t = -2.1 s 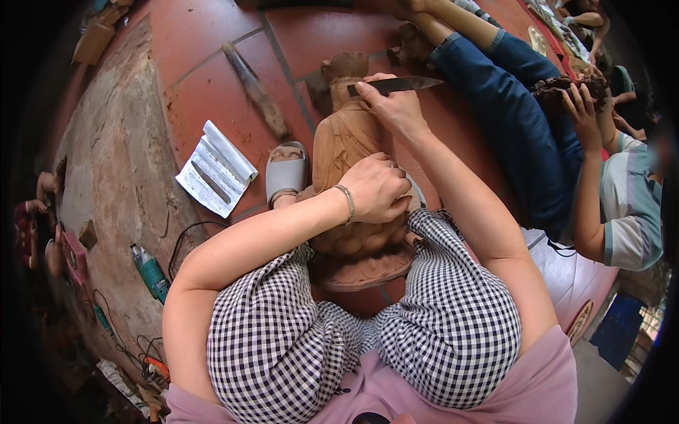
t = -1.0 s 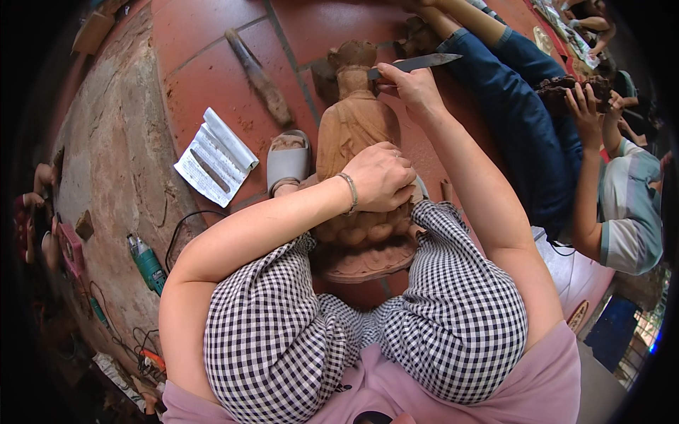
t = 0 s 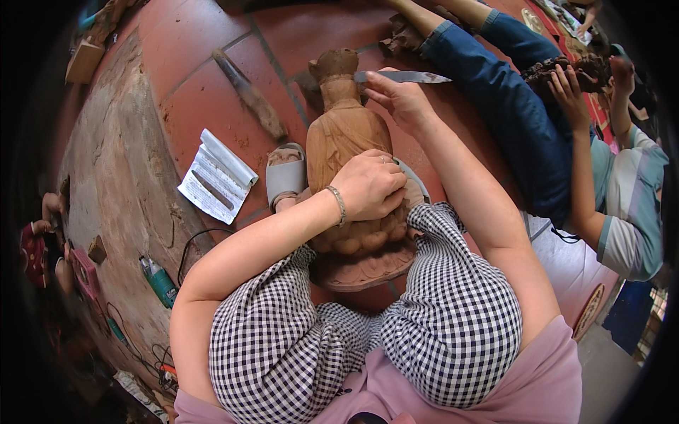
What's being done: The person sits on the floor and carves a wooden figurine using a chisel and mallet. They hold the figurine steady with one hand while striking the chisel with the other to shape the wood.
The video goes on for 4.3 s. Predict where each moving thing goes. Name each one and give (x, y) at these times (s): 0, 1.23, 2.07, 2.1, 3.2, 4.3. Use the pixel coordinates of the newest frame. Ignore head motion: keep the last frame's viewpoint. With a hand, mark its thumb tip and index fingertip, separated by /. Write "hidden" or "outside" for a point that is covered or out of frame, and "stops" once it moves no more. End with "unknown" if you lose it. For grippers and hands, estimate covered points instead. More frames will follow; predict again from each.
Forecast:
flat steel carving blade: (402, 77) (401, 84) (391, 69) (396, 67) (403, 78) (392, 109)
right hand: (370, 72)/(369, 74) (357, 86)/(361, 87) (356, 84)/(362, 85) (358, 81)/(364, 82) (365, 83)/(368, 84) (357, 97)/(365, 95)

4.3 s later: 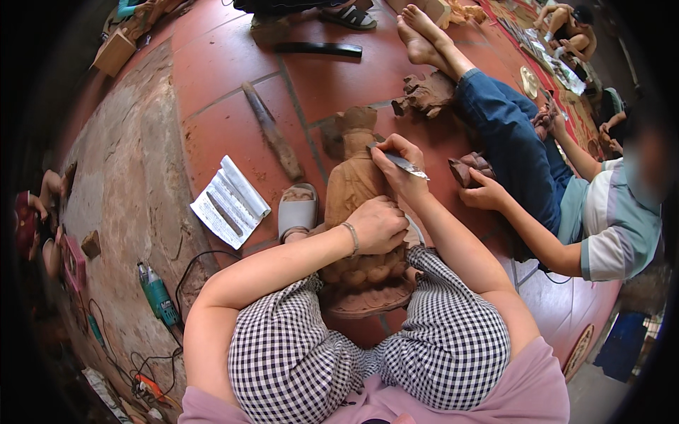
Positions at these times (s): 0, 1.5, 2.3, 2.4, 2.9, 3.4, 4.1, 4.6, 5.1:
flat steel carving blade: (401, 163) (389, 158) (403, 158) (403, 151) (412, 157) (392, 158) (382, 180) (387, 180) (378, 175)
right hand: (373, 150)/(380, 149) (365, 147)/(371, 145) (375, 151)/(377, 155) (375, 142)/(375, 147) (386, 150)/(388, 150) (374, 148)/(375, 145) (356, 171)/(358, 162) (361, 179)/(363, 175) (358, 176)/(359, 169)

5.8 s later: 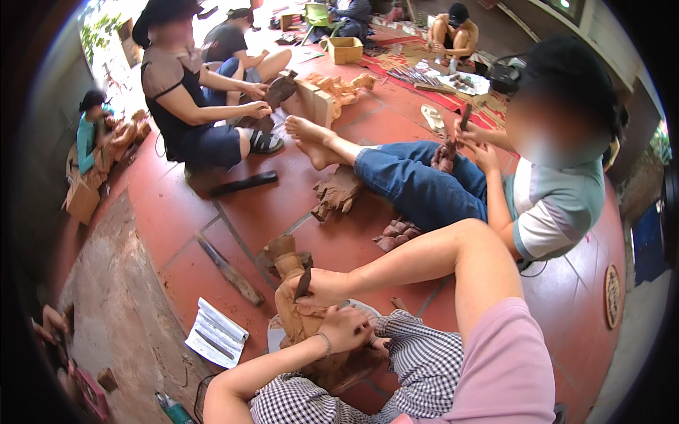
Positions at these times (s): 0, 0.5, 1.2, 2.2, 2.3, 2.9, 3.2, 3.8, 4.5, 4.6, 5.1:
flat steel carving blade: (303, 284) (324, 272) (312, 279) (317, 279) (312, 267) (314, 272) (317, 268) (324, 270) (322, 266) (325, 262) (316, 272)
left hand: (371, 329)/(365, 326) (380, 323)/(377, 322) (382, 312)/(382, 313) stops
right hand: (301, 301)/(295, 295) (304, 278)/(302, 273) (302, 275)/(293, 272) (307, 275)/(297, 270) (301, 267)/(291, 262) (304, 270)/(298, 266) (305, 268)/(304, 264) (307, 268)/(307, 264) (303, 266)/(303, 263) (303, 263)/(303, 261) (304, 266)/(297, 262)

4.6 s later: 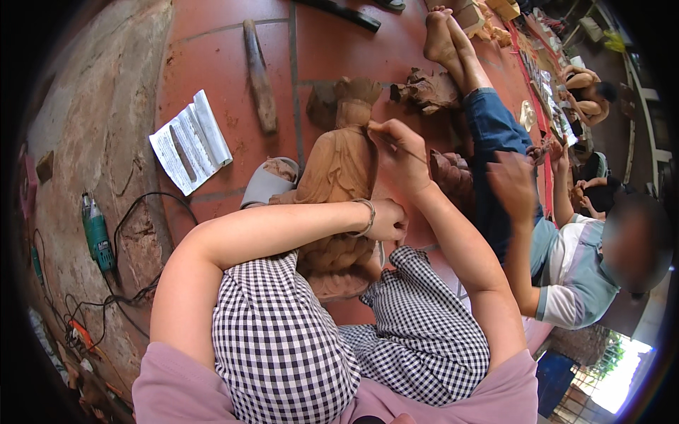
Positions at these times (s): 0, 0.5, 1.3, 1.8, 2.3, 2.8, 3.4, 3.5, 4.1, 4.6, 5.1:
flat steel carving blade: (400, 148) (385, 151) (385, 141) (385, 143) (550, 315) (529, 372) (515, 366) (506, 352) (443, 319) (391, 217) (373, 217)
carved wooden Buddha figurine: (336, 187) (337, 186) (339, 187) (341, 188) (321, 188) (309, 184) (316, 186) (317, 188) (319, 185) (323, 190) (317, 188)
left hand: (403, 237)/(397, 235) (404, 236)/(398, 233) (405, 235)/(399, 235) (401, 241)/(398, 240) (251, 252)/(286, 204) (280, 253)/(278, 200) (282, 243)/(285, 197) (281, 244)/(286, 200) (286, 252)/(290, 211) (303, 279)/(305, 239) (282, 282)/(284, 240)
right hand: (376, 131)/(378, 128) (376, 135)/(375, 125) (362, 123)/(366, 115) (365, 136)/(369, 131) (536, 282)/(534, 274) (537, 359)/(536, 348) (520, 358)/(516, 349) (512, 345)/(507, 338) (437, 305)/(433, 304) (377, 193)/(376, 196) (357, 203)/(362, 194)

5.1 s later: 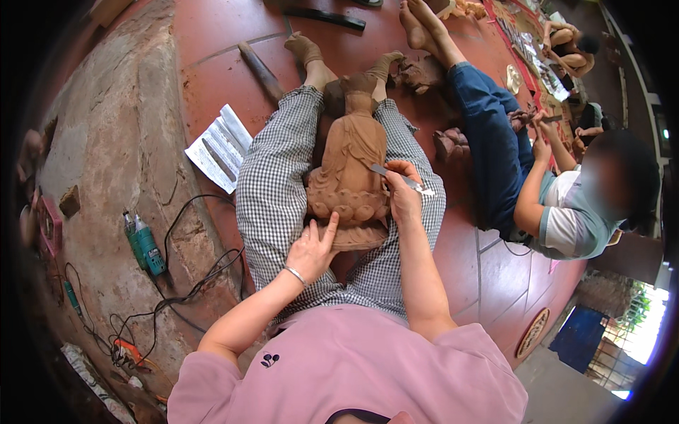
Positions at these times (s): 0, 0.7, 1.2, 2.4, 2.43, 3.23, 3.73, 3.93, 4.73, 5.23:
flat steel carving blade: (402, 179) (395, 166) (395, 148) (381, 147) (383, 143) (397, 153) (393, 159) (420, 169) (403, 160) (396, 165)
left hand: (335, 251)/(334, 211) (340, 218)/(327, 193) (342, 183)/(330, 158) (342, 181)/(332, 157) (342, 181)/(332, 157) (339, 180)/(330, 158) stops
right hand: (387, 170)/(389, 163) (372, 171)/(379, 171) (376, 158)/(379, 154) (359, 162)/(366, 158) (361, 159)/(367, 155) (370, 165)/(373, 160) (374, 164)/(375, 162) (398, 159)/(399, 163) (380, 167)/(381, 168) (376, 169)/(377, 169)

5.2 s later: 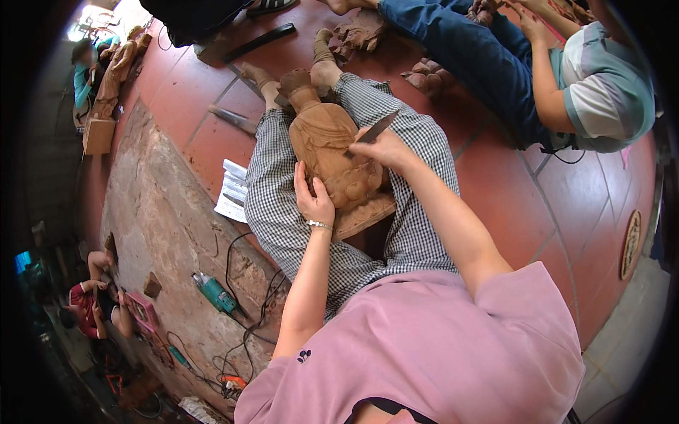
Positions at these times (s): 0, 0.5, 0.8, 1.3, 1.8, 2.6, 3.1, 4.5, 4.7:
flat steel carving blade: (372, 132) (370, 127) (372, 128) (372, 126) (337, 160) (343, 127) (343, 147) (341, 137) (325, 138)
left hand: (314, 178)/(300, 162) (318, 176)/(305, 159) (328, 176)/(327, 159) (324, 178)/(318, 163) (318, 177)/(300, 160) (318, 175)/(303, 160) (317, 180)/(303, 163) stops
right hand: (353, 147)/(358, 146) (350, 147)/(356, 144) (352, 145)/(358, 146) (346, 141)/(356, 141) (334, 169)/(334, 150) (326, 149)/(327, 144) (337, 166)/(330, 163) (328, 161)/(321, 158) (322, 157)/(314, 153)

